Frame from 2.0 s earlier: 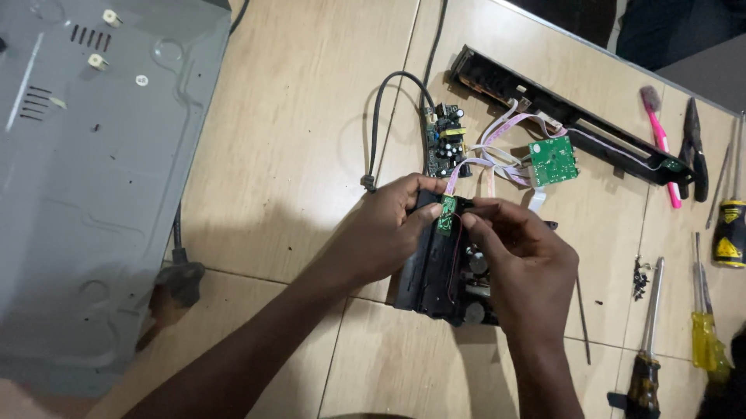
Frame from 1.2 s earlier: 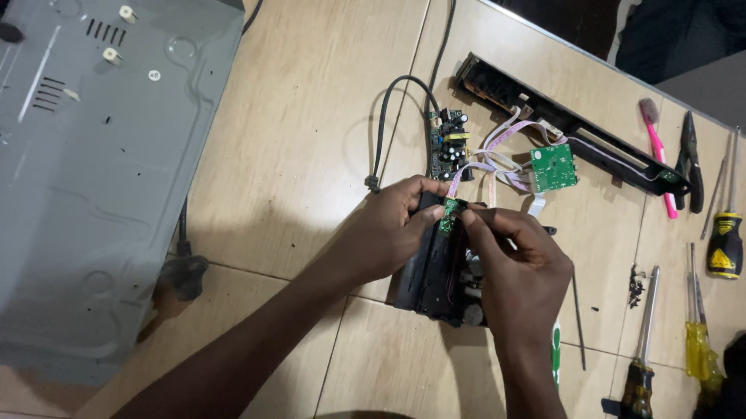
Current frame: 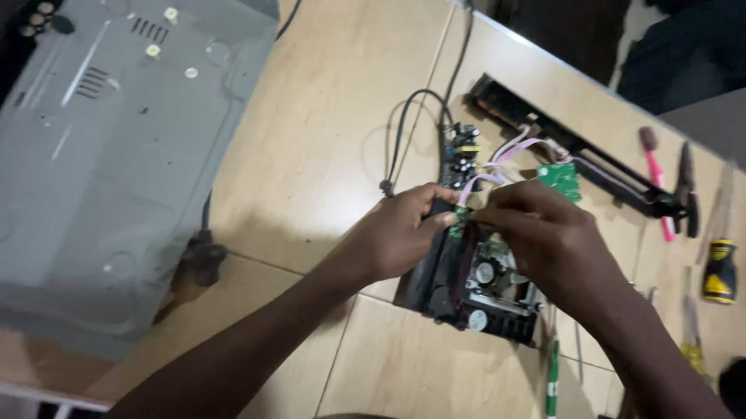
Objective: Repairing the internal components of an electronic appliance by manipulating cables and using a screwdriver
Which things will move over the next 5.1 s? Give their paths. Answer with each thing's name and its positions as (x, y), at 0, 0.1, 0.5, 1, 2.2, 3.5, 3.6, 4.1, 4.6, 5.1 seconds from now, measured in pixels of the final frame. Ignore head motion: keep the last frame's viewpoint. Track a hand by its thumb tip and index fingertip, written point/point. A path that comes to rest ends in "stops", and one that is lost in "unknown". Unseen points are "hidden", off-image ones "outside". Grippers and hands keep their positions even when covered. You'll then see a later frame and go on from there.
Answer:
small grey cutter blade: hidden hidden (504, 225) (481, 226) (482, 214) (480, 225) (479, 226) (477, 225) (476, 224) (469, 223)
right hand: (494, 223)/(474, 215) (496, 227)/(479, 218) (487, 226)/(489, 217) (492, 226)/(483, 224) (483, 227)/(478, 217) (497, 219)/(486, 237) (494, 221)/(482, 236) (492, 220)/(483, 227) (491, 211)/(475, 240) (480, 211)/(475, 242)

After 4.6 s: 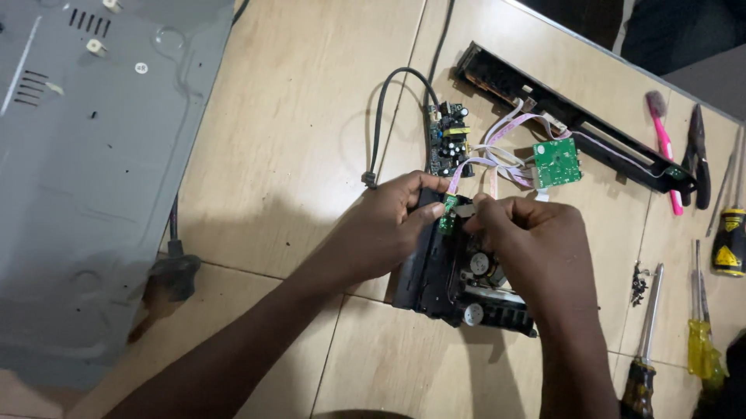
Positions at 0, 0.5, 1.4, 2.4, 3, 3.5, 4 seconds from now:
black-handled screwdriver: (646, 353) (646, 353) (646, 353) (646, 353) (646, 353) (642, 358) (674, 364)
small grey cutter blade: (465, 211) (457, 210) (461, 203) (572, 211) (590, 321) stops
left hand: (442, 207)/(454, 195) (431, 206)/(448, 189) (439, 205)/(447, 194) (437, 202)/(447, 190) (449, 202)/(448, 186) (445, 204)/(439, 190) (445, 202)/(439, 192)
right hand: (480, 196)/(464, 228) (467, 197)/(464, 231) (465, 209)/(466, 203) (577, 213)/(587, 211) (598, 325)/(616, 314) (632, 374)/(655, 363) (682, 384)/(672, 359)

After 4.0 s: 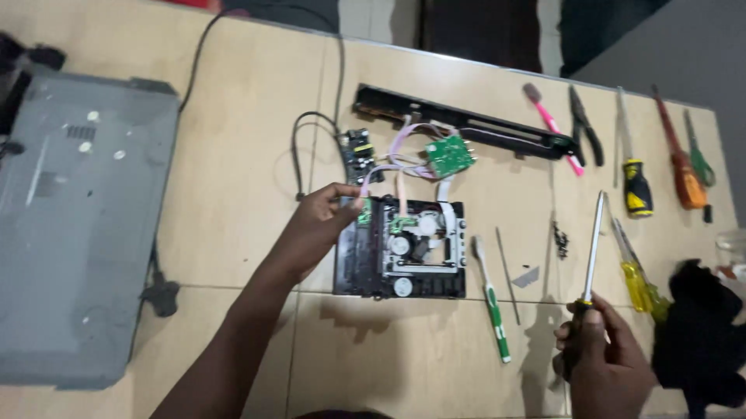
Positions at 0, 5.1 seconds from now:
black-handled screwdriver: (587, 296) (433, 185)
right hand: (594, 311)/(589, 294) (490, 160)/(480, 199)

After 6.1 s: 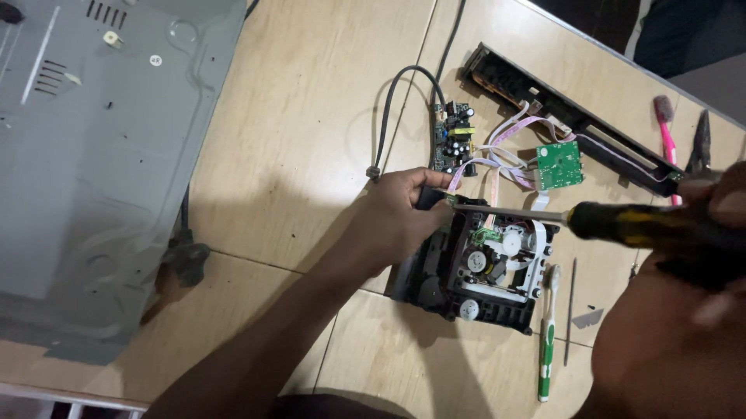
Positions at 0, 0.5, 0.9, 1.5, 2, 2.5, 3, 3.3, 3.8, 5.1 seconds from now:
black-handled screwdriver: (569, 218) (570, 212) (560, 217) (585, 202) (575, 219) (597, 210) (596, 241) (579, 248) (630, 299) (621, 354)
left hand: (456, 207)/(457, 185) (456, 207)/(461, 190) (460, 206)/(457, 185) (453, 212)/(457, 191) (455, 205)/(459, 190) (451, 207)/(457, 188) (454, 207)/(458, 193) (453, 208)/(460, 195) (455, 207)/(460, 191) (436, 197)/(432, 182)
right hand: outside/(734, 222) outside/(734, 199) (669, 265)/(745, 267) outside outside outside outside outside outside (617, 398)/(639, 385)

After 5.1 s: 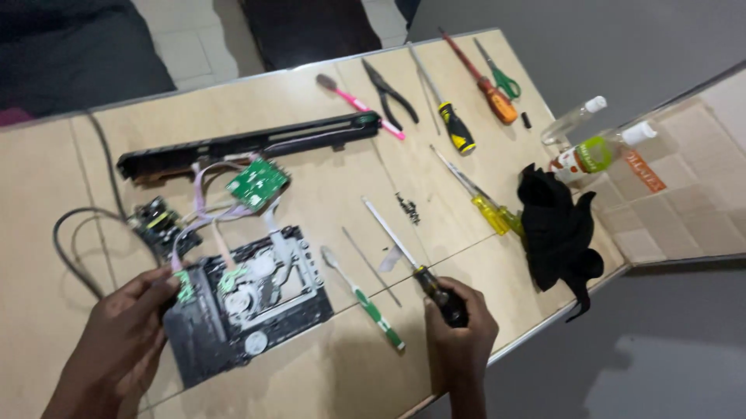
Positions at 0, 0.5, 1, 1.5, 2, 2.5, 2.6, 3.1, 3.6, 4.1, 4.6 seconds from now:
thin metal needle file: (429, 107) (429, 107) (429, 107) (429, 107) (424, 105) (385, 201) (337, 252) (260, 288) (215, 300) (207, 303) (196, 279)
left hand: (174, 279)/(183, 264) (172, 282)/(172, 268) (174, 280)/(174, 267) (178, 279)/(179, 268) (182, 279)/(186, 267) (184, 281)/(189, 267) (182, 280)/(189, 267) (140, 298)/(155, 264) (124, 293)/(153, 289) (131, 290)/(156, 289) (143, 284)/(161, 301)
right hand: (432, 303)/(439, 281) (434, 289)/(444, 272) (463, 207)/(462, 208) (451, 151)/(450, 147) (440, 142)/(455, 133) (394, 248)/(396, 262) (367, 297)/(373, 303) (307, 318)/(313, 320) (288, 318)/(291, 323) (270, 305)/(275, 308) (162, 308)/(166, 287)

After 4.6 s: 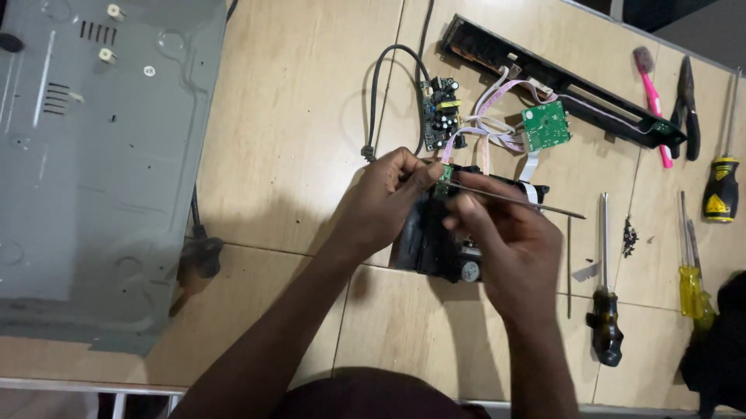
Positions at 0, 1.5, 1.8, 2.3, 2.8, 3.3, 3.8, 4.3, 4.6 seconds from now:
thin metal needle file: (515, 201) (526, 207) (524, 208) (522, 173) (565, 229) (552, 224) (497, 204) (471, 174) (456, 180)
left hand: (440, 167)/(426, 188) (437, 171)/(443, 162) stops
right hand: (466, 205)/(463, 185) (473, 181)/(468, 176) (469, 178)/(463, 173) (464, 179)/(454, 165) (541, 263)/(528, 166) (581, 246)/(548, 200) (513, 226)/(489, 190) (489, 189)/(477, 177) (473, 192)/(462, 181)

